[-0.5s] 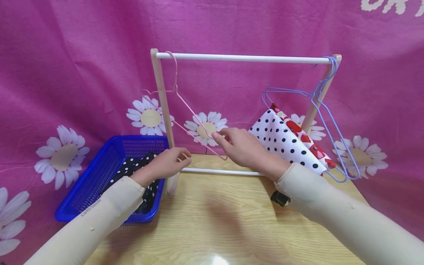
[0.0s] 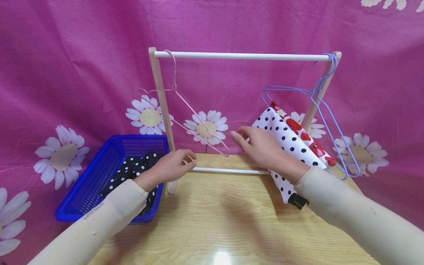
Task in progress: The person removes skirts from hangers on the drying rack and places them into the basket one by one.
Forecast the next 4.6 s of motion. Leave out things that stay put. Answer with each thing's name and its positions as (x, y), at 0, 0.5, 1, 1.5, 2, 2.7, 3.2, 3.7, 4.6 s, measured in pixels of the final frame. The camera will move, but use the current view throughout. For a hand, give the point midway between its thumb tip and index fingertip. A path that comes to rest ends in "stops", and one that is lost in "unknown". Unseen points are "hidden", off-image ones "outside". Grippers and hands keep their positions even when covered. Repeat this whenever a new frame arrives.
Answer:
white skirt with black polka dots: (285, 146) (285, 146) (285, 146) (285, 146) (285, 146) (285, 146) (285, 146) (285, 146) (276, 148)
left hand: (200, 160) (209, 166) (219, 169) (226, 174) (235, 174) (246, 176) (255, 179) (261, 177) (262, 182)
right hand: (234, 134) (247, 136) (260, 134) (279, 133) (303, 123) (318, 122) (315, 127) (313, 131) (315, 136)

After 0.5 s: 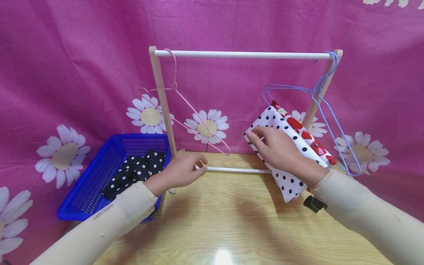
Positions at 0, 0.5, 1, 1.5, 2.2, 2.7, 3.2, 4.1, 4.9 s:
left hand: (210, 165) (220, 168) (227, 173) (236, 173) (247, 175) (256, 178) (262, 176) (262, 181) (263, 181)
right hand: (247, 135) (260, 133) (280, 132) (304, 122) (319, 121) (316, 126) (314, 130) (316, 134) (311, 136)

